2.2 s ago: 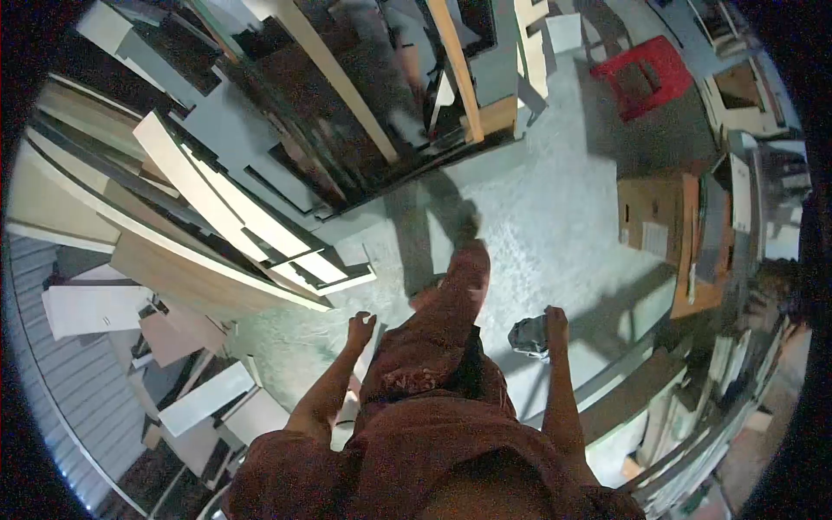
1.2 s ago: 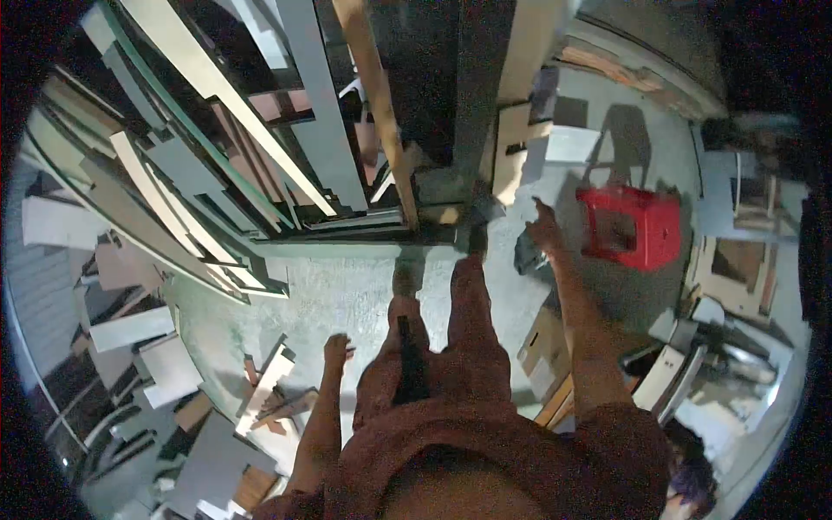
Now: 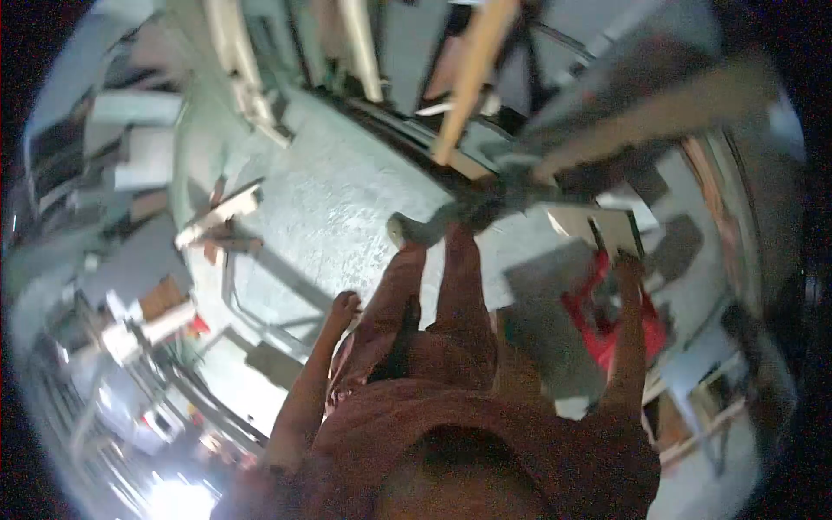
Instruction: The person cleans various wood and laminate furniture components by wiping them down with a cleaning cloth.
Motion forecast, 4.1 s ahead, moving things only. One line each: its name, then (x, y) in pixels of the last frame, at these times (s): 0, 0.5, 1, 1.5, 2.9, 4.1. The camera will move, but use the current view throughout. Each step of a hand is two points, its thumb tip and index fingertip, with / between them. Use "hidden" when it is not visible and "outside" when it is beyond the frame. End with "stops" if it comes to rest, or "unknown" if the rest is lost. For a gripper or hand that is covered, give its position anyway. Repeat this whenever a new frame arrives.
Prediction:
grey cleaning cloth: hidden hidden hidden (159, 309) (201, 208) (171, 271)
notched cream laminate panel: (598, 229) (526, 247) (277, 273) (209, 258) (226, 301) (242, 239)
left hand: (356, 296)/(357, 292) (391, 313)/(369, 244) (211, 335)/(204, 317) (164, 328)/(169, 321) (159, 377)/(169, 372) (201, 283)/(211, 278)
right hand: (616, 257)/(622, 254) (518, 282)/(524, 265) (210, 284)/(203, 284) (165, 309)/(157, 306) (191, 195)/(193, 205) (160, 261)/(166, 257)

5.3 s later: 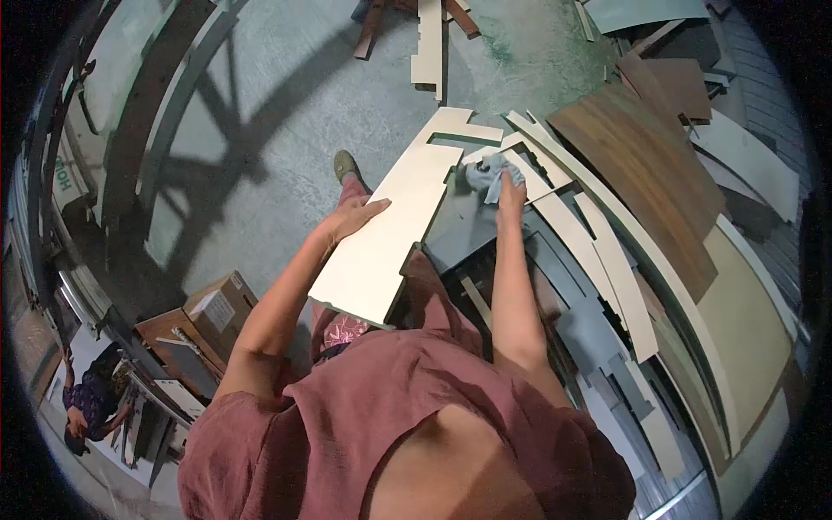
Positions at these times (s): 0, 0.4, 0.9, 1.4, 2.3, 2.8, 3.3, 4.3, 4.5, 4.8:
grey cleaning cloth: (489, 175) (487, 164) (505, 175) (508, 226) outside (429, 26) (435, 53) (451, 264) (469, 246) (517, 140)
notched cream laminate panel: (397, 218) (413, 221) (457, 228) (454, 81) outside outside (429, 0) (416, 9) stops
left hand: (391, 202)/(389, 209) (408, 202)/(397, 203) (443, 209)/(427, 202) (439, 77)/(426, 81) (390, 0)/(375, 7) (415, 64)/(400, 53) (412, 69)/(398, 58) (486, 94)/(477, 91) (512, 110)/(498, 107) (528, 126)/(510, 133)
right hand: (498, 166)/(503, 163) (487, 159)/(499, 156) (502, 172)/(511, 165) (509, 200)/(506, 196) outside (429, 11)/(432, 23) (438, 45)/(442, 49) (464, 247)/(466, 252) (481, 244)/(483, 248) (508, 161)/(502, 153)

